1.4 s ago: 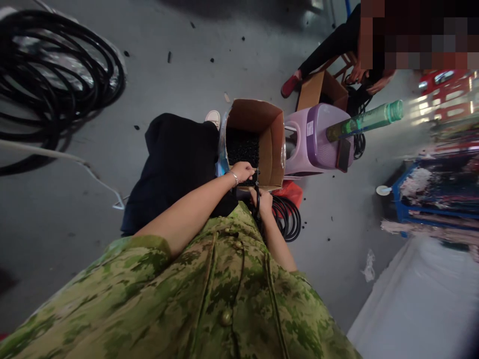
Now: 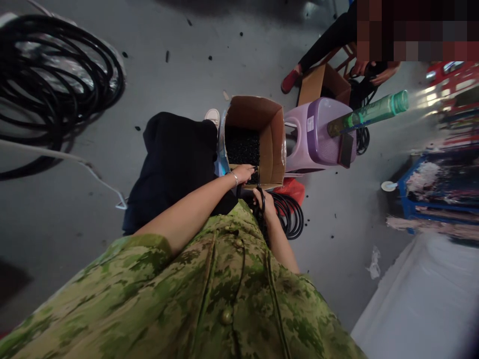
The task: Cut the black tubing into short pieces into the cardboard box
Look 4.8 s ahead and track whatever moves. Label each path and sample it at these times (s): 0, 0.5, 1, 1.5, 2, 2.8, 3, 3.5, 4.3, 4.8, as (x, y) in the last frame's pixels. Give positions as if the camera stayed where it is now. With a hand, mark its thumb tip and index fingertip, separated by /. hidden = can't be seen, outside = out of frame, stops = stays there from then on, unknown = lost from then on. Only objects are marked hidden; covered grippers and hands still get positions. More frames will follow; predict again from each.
left hand: (254, 171)/(256, 175) (257, 176)/(257, 182) (257, 179)/(254, 184) (256, 175)/(255, 178) (256, 176)/(255, 177) (253, 176)/(253, 178) (254, 175)/(252, 179) (251, 175)/(252, 179) (255, 176)/(256, 180) (256, 179)/(254, 185)

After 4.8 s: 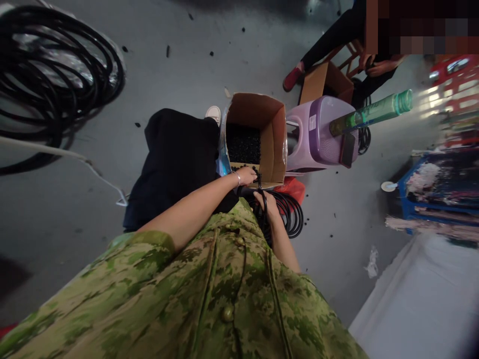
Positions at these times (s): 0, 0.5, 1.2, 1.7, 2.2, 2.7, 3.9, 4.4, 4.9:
left hand: (256, 177)/(254, 183) (255, 180)/(252, 184) (255, 180)/(253, 184) (260, 175)/(256, 175) (257, 173)/(256, 174) (258, 178)/(257, 179) (251, 171)/(250, 174) (257, 172)/(257, 171) (261, 175)/(259, 175)

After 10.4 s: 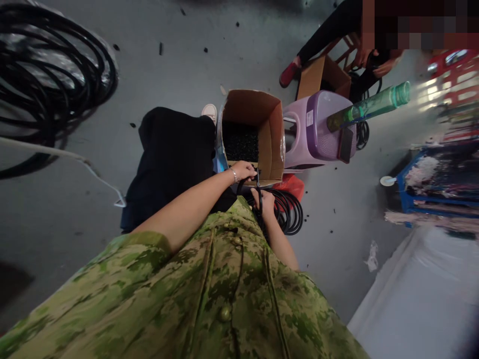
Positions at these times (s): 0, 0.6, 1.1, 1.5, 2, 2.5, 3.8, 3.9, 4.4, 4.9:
right hand: (252, 188)/(255, 200) (254, 181)/(254, 192) (253, 182)/(252, 195) (249, 183)/(251, 195) (257, 180)/(256, 191) (250, 182)/(251, 194) (257, 186)/(255, 194) (257, 187)/(255, 194) (256, 186)/(254, 193) (255, 186)/(254, 189)

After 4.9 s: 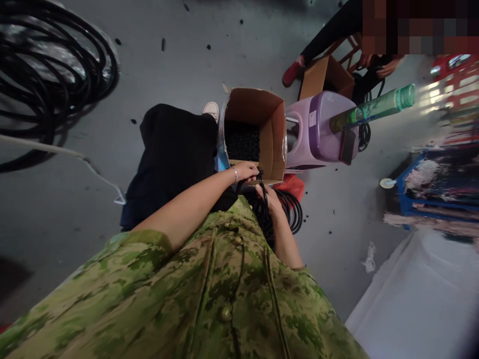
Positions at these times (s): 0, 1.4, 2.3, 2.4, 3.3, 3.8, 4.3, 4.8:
black-handled scissors: (262, 184) hidden (259, 185) (258, 185) (258, 182) (265, 176) (275, 165) (277, 169)
left hand: (259, 174)/(257, 175) (257, 169)/(255, 170) (257, 170)/(254, 171) (257, 171)/(254, 171) (257, 166)/(253, 167) (259, 158)/(254, 160) (265, 164)/(259, 167) (269, 176)/(263, 179)

